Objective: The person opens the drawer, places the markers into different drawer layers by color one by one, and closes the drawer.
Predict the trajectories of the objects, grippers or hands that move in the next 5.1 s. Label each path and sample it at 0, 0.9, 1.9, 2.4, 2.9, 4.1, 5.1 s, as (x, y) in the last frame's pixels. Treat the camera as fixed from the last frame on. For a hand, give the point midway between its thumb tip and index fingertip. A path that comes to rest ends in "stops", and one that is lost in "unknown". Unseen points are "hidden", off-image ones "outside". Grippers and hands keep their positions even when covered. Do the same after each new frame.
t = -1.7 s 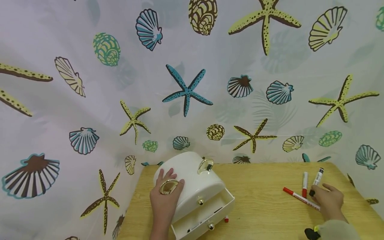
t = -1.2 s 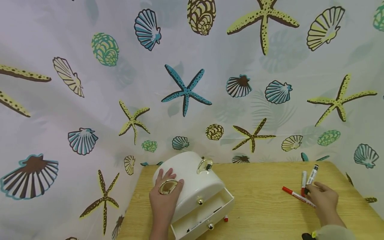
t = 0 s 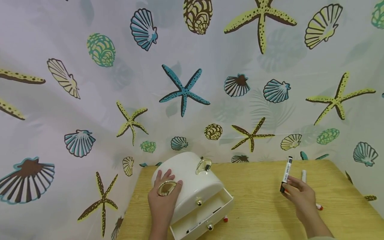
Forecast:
white marker with black cap: (286, 174) (260, 170) (234, 174) (231, 175) (226, 182) hidden hidden
right hand: (280, 177) (257, 173) (234, 179) (230, 180) (224, 184) (227, 198) (218, 220)

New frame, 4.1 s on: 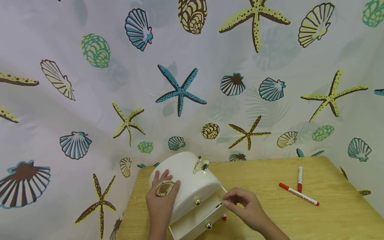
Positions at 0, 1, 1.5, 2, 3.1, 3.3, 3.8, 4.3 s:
white middle drawer with gold knob: (203, 217) (203, 217) (203, 216) (203, 217) (196, 212) stops
right hand: (225, 197) (216, 218) (211, 225) (207, 224) (198, 213) (198, 213) (201, 222) (203, 223)

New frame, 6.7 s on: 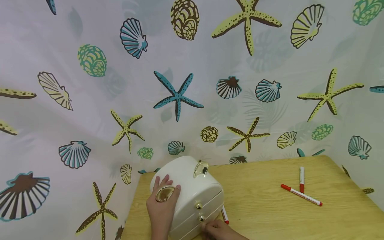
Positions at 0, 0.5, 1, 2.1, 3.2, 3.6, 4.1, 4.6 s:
right hand: (207, 225) (209, 229) (212, 234) outside (242, 212) (258, 203) (268, 196) (278, 193)

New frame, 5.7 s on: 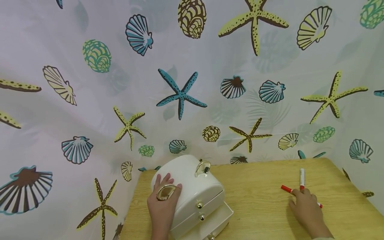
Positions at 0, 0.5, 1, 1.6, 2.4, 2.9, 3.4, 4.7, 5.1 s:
white marker with red cap and red lettering: (301, 196) (301, 196) (301, 196) (300, 196) (298, 201) (297, 201) (293, 201) (283, 194) (274, 200)
right hand: (287, 193) (286, 197) (290, 189) (289, 190) (291, 194) (288, 195) (286, 195) (274, 191) (266, 196)

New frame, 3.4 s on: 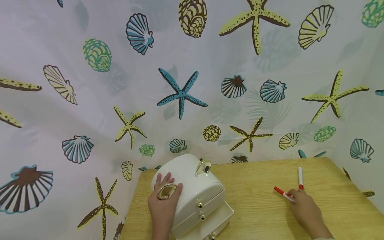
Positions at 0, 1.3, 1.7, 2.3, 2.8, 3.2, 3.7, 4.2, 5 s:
white marker with red cap and red lettering: (294, 201) (284, 193) (274, 199) (267, 206) (264, 208) (261, 209) (257, 211) (252, 211) (251, 210)
right hand: (287, 195) (275, 190) (266, 195) (259, 202) (256, 204) (253, 205) (249, 207) (244, 207) (243, 207)

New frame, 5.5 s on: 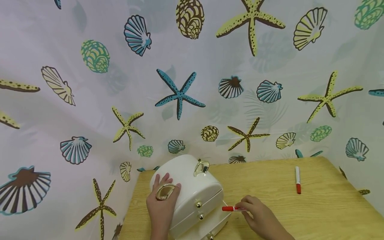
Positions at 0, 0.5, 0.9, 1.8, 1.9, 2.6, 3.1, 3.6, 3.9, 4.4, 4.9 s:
white marker with red cap and red lettering: (244, 209) (236, 207) (231, 209) (220, 215) (219, 216) (203, 227) stops
right hand: (236, 207) (230, 206) (226, 208) (217, 212) (217, 213) (223, 214) (228, 213) (229, 214) (231, 213) (232, 212) (236, 212)

